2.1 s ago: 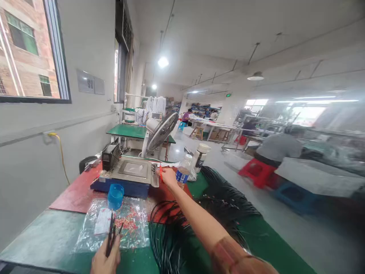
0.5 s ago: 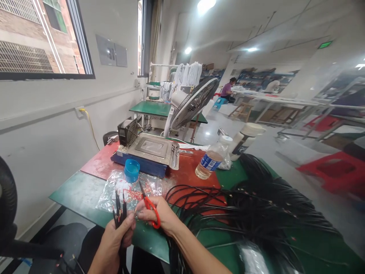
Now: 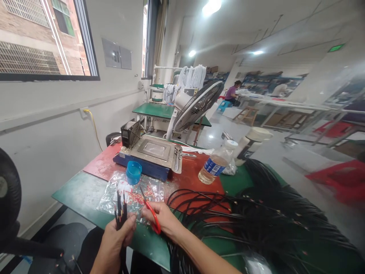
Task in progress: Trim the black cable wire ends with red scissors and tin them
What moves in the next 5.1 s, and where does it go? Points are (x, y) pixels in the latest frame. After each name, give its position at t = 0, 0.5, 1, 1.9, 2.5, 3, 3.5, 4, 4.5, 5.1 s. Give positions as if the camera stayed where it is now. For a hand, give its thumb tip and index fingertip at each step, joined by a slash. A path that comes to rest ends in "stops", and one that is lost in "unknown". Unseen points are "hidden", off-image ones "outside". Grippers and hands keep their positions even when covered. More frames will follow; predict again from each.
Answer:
red-handled scissors: (151, 211) (153, 225) (154, 224) (157, 220) (160, 219) (160, 225) stops
bundle of black cables: (121, 219) (121, 214) (121, 212) (126, 212) (133, 223) (134, 223) (133, 224) (131, 222) (132, 222) (132, 225)
left hand: (136, 213)/(134, 224) (135, 206)/(134, 209) (135, 206)/(134, 208) (139, 207)/(138, 210) (147, 222)/(146, 230) (146, 220)/(146, 238) (147, 223)/(148, 236) (144, 219)/(143, 233) (145, 219)/(146, 233) (146, 224)/(147, 230)
right hand: (140, 213)/(145, 218) (142, 228)/(157, 230) (143, 225)/(160, 229) (147, 220)/(161, 224) (149, 215)/(152, 228) (148, 212)/(151, 232) (149, 215)/(151, 231) (147, 222)/(148, 233) (149, 212)/(149, 232) (147, 218)/(149, 230)

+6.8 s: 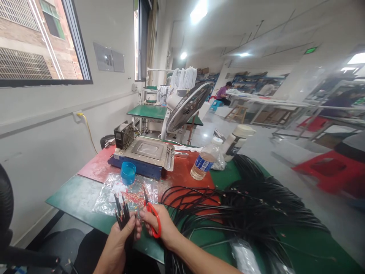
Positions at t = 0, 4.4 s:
red-handled scissors: (152, 216) (155, 144)
single black cable: (141, 222) (157, 178)
right hand: (140, 213)/(142, 224) (153, 143)/(155, 147)

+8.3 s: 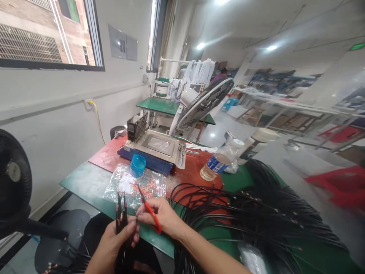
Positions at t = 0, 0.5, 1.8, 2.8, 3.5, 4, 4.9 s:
red-handled scissors: (150, 210) (159, 205) (154, 220) (158, 212) (157, 213) (156, 214) (156, 217)
bundle of black cables: (121, 222) (124, 216) (122, 210) (132, 216) stops
left hand: (138, 222)/(137, 228) (137, 209)/(135, 224) (136, 202)/(134, 201) (146, 212)/(145, 225) (143, 212)/(144, 228) (141, 212)/(141, 231) (141, 212)/(142, 231)
right hand: (137, 220)/(138, 217) (147, 203)/(148, 207) (144, 220)/(161, 221) (147, 211)/(153, 221) (147, 208)/(152, 223) (148, 204)/(149, 224) (147, 207)/(148, 223)

